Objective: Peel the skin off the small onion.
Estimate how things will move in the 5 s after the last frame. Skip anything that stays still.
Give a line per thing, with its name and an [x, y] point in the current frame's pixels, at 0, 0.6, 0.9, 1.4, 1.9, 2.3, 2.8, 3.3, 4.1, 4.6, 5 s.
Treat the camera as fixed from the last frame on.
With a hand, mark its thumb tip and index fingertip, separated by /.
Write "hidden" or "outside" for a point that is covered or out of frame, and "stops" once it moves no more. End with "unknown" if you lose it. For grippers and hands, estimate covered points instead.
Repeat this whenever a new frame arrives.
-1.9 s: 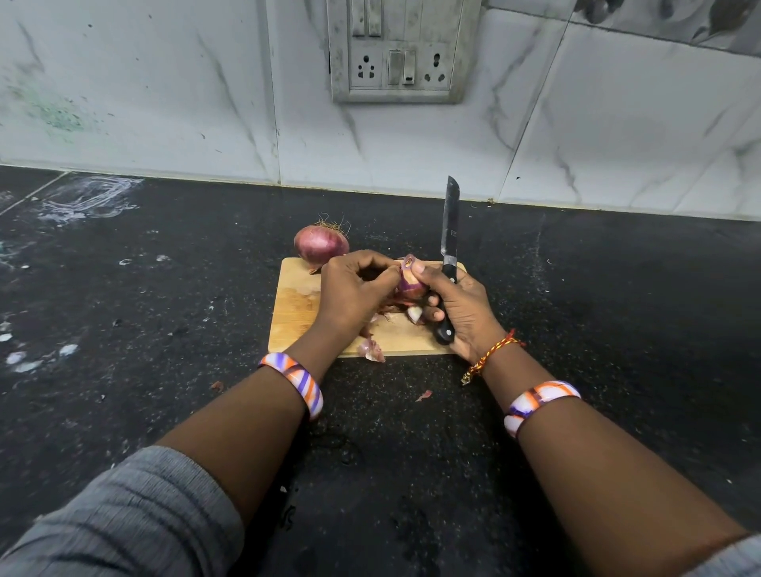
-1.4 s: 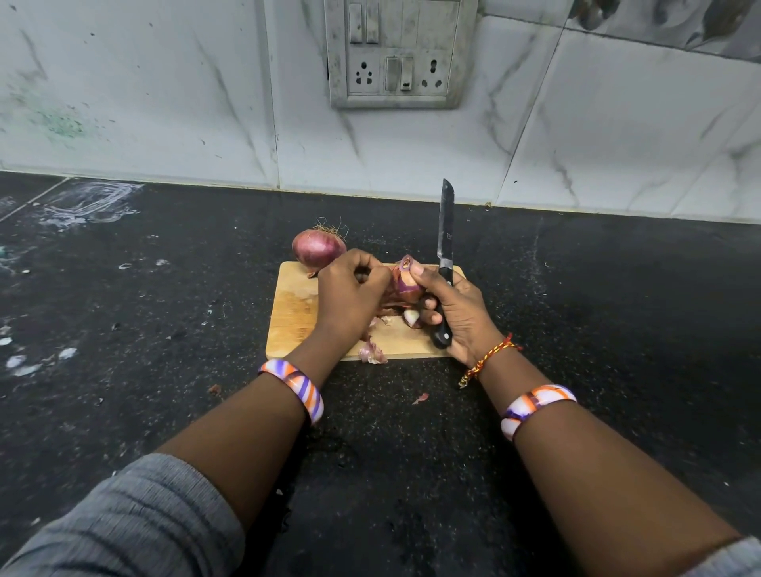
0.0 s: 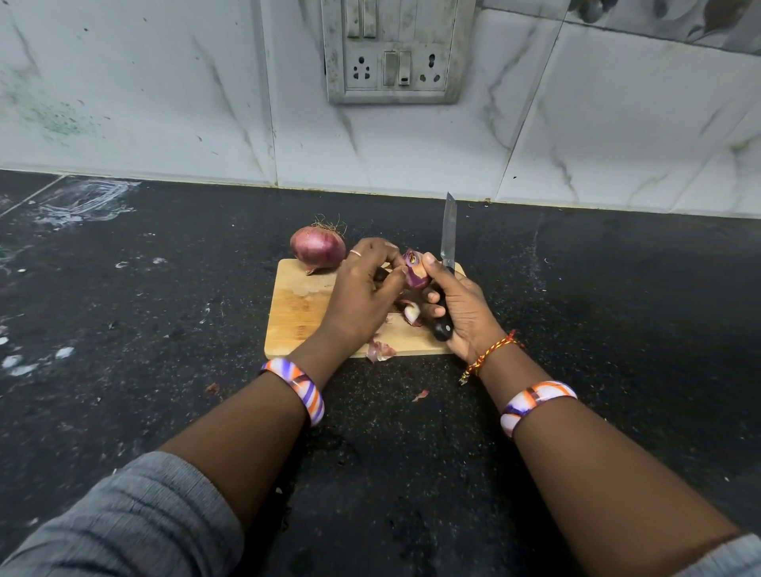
small red onion: [414, 269] [430, 262] [430, 262] [410, 265] [413, 266] [409, 266] [424, 256] [411, 257] [428, 255] [411, 260] [408, 265]
left hand: [397, 267]/[400, 268] [408, 268]/[412, 268] [404, 255]/[398, 286] [383, 260]/[393, 254] [392, 268]/[397, 263] [383, 260]/[388, 266] [381, 274]/[390, 265] [396, 266]/[395, 257] [387, 264]/[398, 274] [396, 260]/[396, 254] [387, 262]/[389, 253]
right hand: [422, 258]/[418, 270] [438, 244]/[419, 265] [441, 245]/[431, 273] [417, 261]/[409, 264] [413, 266]/[408, 272] [412, 267]/[404, 274] [439, 246]/[414, 266] [418, 259]/[412, 269] [444, 245]/[422, 264] [411, 271]/[420, 264] [410, 272]/[413, 262]

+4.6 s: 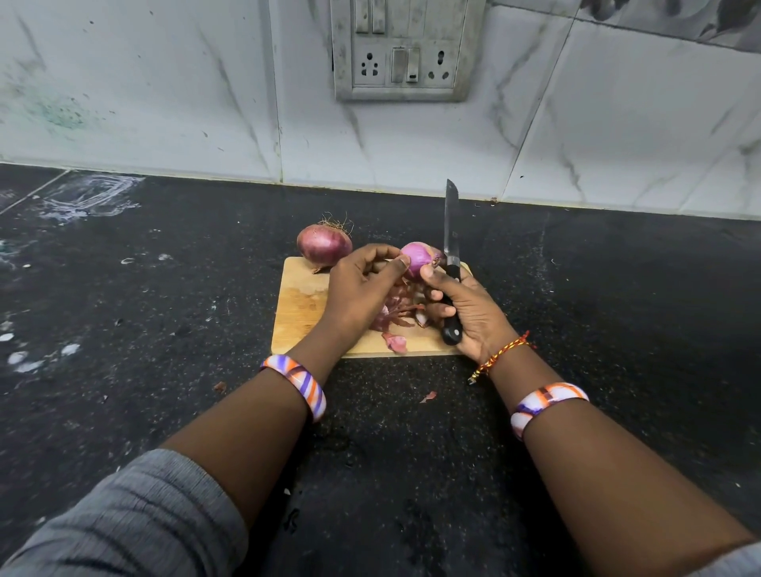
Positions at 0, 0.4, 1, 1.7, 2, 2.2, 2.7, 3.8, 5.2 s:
small red onion: [420, 259] [416, 264] [415, 268] [435, 256] [423, 259] [421, 260] [418, 265] stops
left hand: [404, 260]/[404, 254] [395, 262]/[397, 252] [394, 274]/[396, 277] [399, 275]/[400, 266] [403, 263]/[404, 254] [402, 262]/[401, 253] [391, 266]/[403, 263] [407, 267]/[405, 237] [410, 275]/[409, 258]
right hand: [419, 271]/[429, 264] [419, 272]/[422, 262] [416, 278]/[420, 260] [455, 247]/[436, 260] [427, 262]/[430, 266] [426, 266]/[426, 270] [425, 265]/[422, 275] [427, 261]/[419, 270] [433, 258]/[428, 272]

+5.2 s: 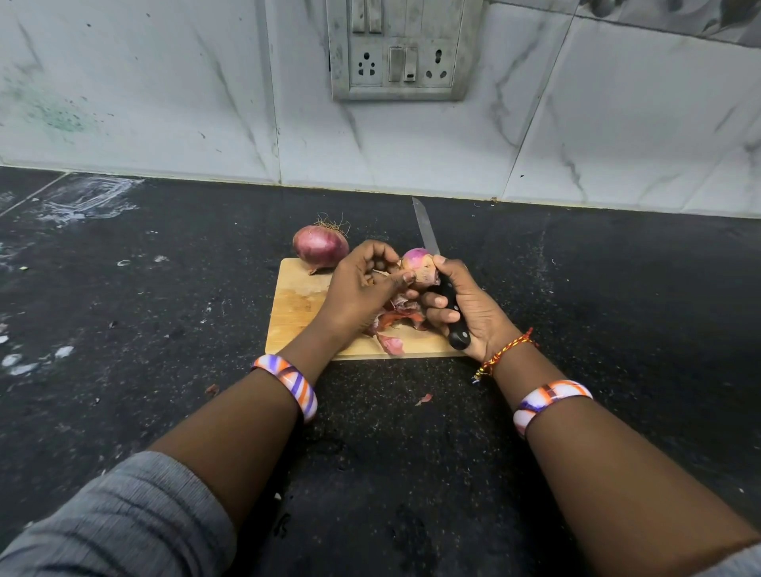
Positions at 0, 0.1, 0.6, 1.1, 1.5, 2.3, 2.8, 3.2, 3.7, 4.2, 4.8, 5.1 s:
left hand: [406, 276]/[404, 259] [405, 275]/[404, 245] [408, 272]/[402, 252] [399, 273]/[393, 250] [403, 275]/[399, 252] [405, 277]/[396, 247] [404, 273]/[398, 256] [405, 273]/[402, 267] [392, 276]/[398, 287] [410, 280]/[411, 249] [399, 263]/[408, 254] [419, 280]/[412, 242]
right hand: [429, 259]/[423, 272] [429, 259]/[422, 272] [414, 283]/[424, 267] [418, 275]/[427, 268] [421, 271]/[430, 268] [420, 276]/[420, 273] [417, 280]/[417, 267] [416, 282]/[421, 261] [407, 288]/[419, 265] [434, 257]/[422, 267] [437, 249]/[416, 273] [441, 246]/[420, 275]

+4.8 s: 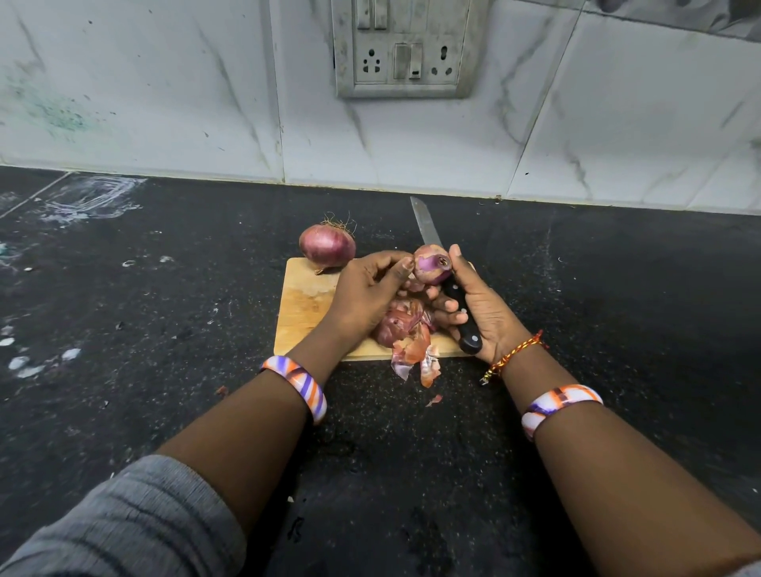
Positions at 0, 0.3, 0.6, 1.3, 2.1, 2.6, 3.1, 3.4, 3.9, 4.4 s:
left hand: [408, 262]/[417, 253] [428, 280]/[420, 241] [420, 268]/[426, 250] [413, 269]/[431, 267] [408, 264]/[421, 275] [419, 267]/[430, 265] [422, 276]/[414, 257] [417, 274]/[414, 247] [404, 268]/[403, 253] [411, 271]/[402, 278]
right hand: [447, 248]/[425, 272] [451, 245]/[429, 274] [438, 251]/[422, 277] [438, 251]/[420, 276] [433, 256]/[421, 283] [437, 253]/[420, 275] [437, 256]/[424, 266] [433, 257]/[421, 271] stops

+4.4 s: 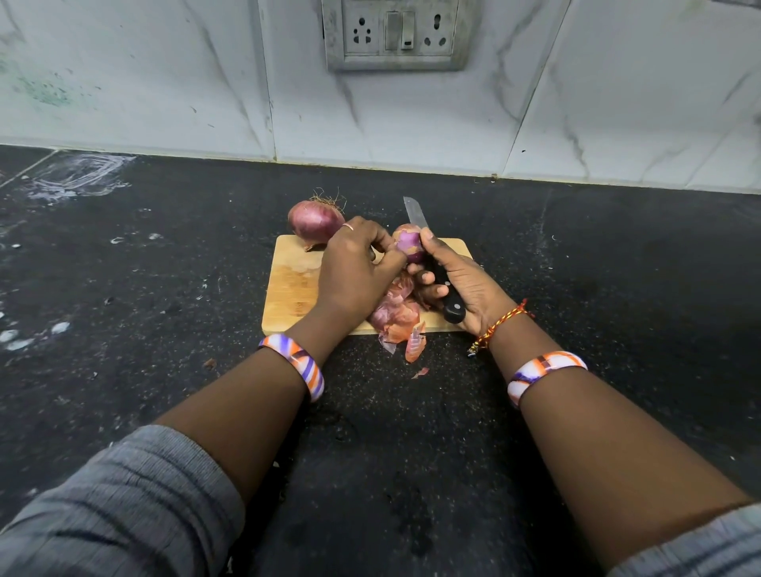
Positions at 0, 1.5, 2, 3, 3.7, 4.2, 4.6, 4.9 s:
left hand: [398, 245]/[390, 253] [376, 235]/[394, 223] [406, 246]/[402, 224] [388, 247]/[390, 249] [372, 240]/[385, 230] [390, 238]/[397, 221] [396, 238]/[398, 225] [388, 248]/[387, 250]

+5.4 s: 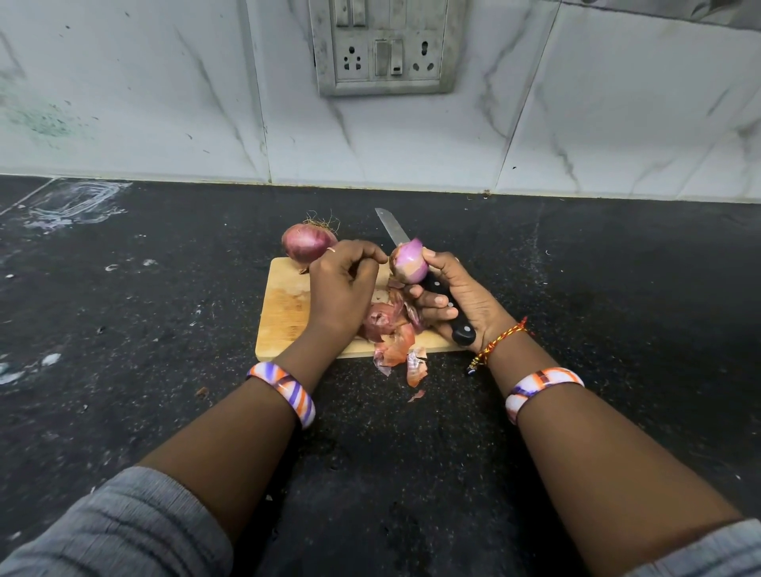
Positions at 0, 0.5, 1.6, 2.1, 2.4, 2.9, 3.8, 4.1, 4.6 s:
left hand: [368, 257]/[386, 246] [385, 258]/[389, 257] [385, 252]/[390, 248] [381, 261]/[386, 257] [367, 253]/[374, 258] [385, 263]/[387, 263] [390, 255]/[394, 247] [378, 257]/[386, 260] [355, 258]/[366, 257]
right hand: [418, 253]/[405, 273] [415, 254]/[406, 277] [417, 256]/[408, 279] [409, 266]/[406, 278] [418, 254]/[407, 276] [411, 259]/[403, 281] [418, 257]/[406, 279] [412, 253]/[402, 280] [421, 251]/[407, 279]

